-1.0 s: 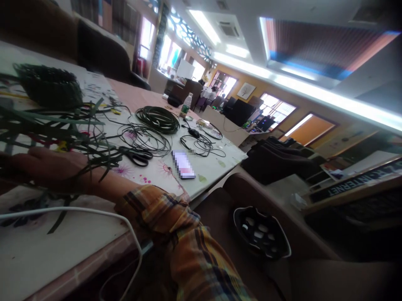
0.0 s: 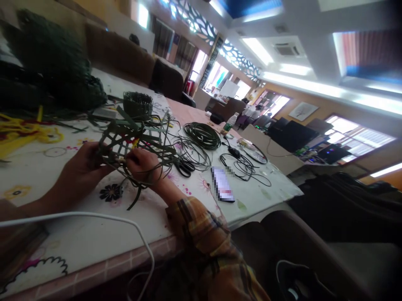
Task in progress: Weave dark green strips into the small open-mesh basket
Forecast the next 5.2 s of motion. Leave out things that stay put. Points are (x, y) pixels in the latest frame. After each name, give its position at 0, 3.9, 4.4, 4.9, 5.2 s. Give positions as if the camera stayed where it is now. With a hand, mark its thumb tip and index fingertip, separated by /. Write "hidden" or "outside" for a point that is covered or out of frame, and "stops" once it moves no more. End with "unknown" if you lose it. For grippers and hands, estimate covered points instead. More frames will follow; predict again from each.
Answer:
dark green open-mesh basket with loose strip ends: (124, 145) (120, 140) (121, 142) (132, 153) (131, 151)

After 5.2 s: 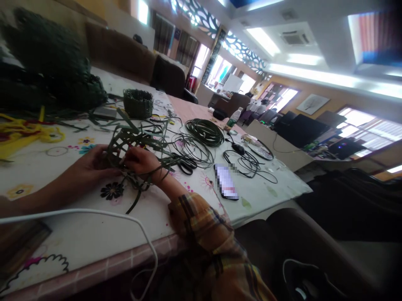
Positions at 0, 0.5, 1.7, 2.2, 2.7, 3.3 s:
dark green open-mesh basket with loose strip ends: (131, 149) (134, 150) (127, 151) (125, 150) (119, 144) (125, 150)

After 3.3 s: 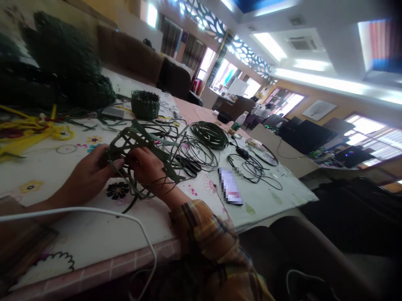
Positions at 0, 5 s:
right hand: (127, 158)/(127, 162) (135, 161)/(132, 163)

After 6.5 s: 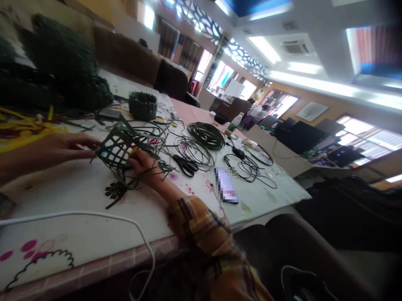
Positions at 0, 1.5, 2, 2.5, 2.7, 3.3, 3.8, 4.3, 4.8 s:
dark green open-mesh basket with loose strip ends: (123, 150) (129, 150) (127, 149) (127, 147) (124, 146) (122, 147) (130, 149) (116, 137) (130, 146)
left hand: (104, 156)/(105, 149) (117, 166)/(121, 150) (115, 163)/(120, 151) (114, 163)/(119, 149) (115, 163)/(118, 149) (117, 162)/(117, 151) (118, 165)/(121, 153) (111, 157)/(108, 146) (119, 164)/(118, 152)

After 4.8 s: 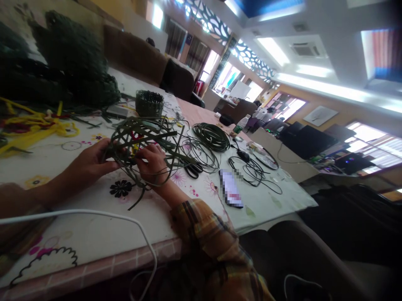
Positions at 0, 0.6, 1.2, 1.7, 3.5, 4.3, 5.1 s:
dark green open-mesh basket with loose strip ends: (136, 145) (121, 131) (130, 136) (138, 142) (135, 138) (135, 148) (150, 149)
left hand: (125, 162)/(124, 149) (119, 154)/(116, 145) (122, 158)/(119, 146) (127, 163)/(129, 151) (130, 161)/(129, 151) (129, 166)/(127, 164) (132, 161)/(132, 159)
right hand: (135, 157)/(134, 160) (141, 154)/(135, 157) (135, 156)/(135, 160) (135, 159)/(133, 165) (133, 156)/(137, 162) (135, 158)/(135, 160) (138, 155)/(138, 151)

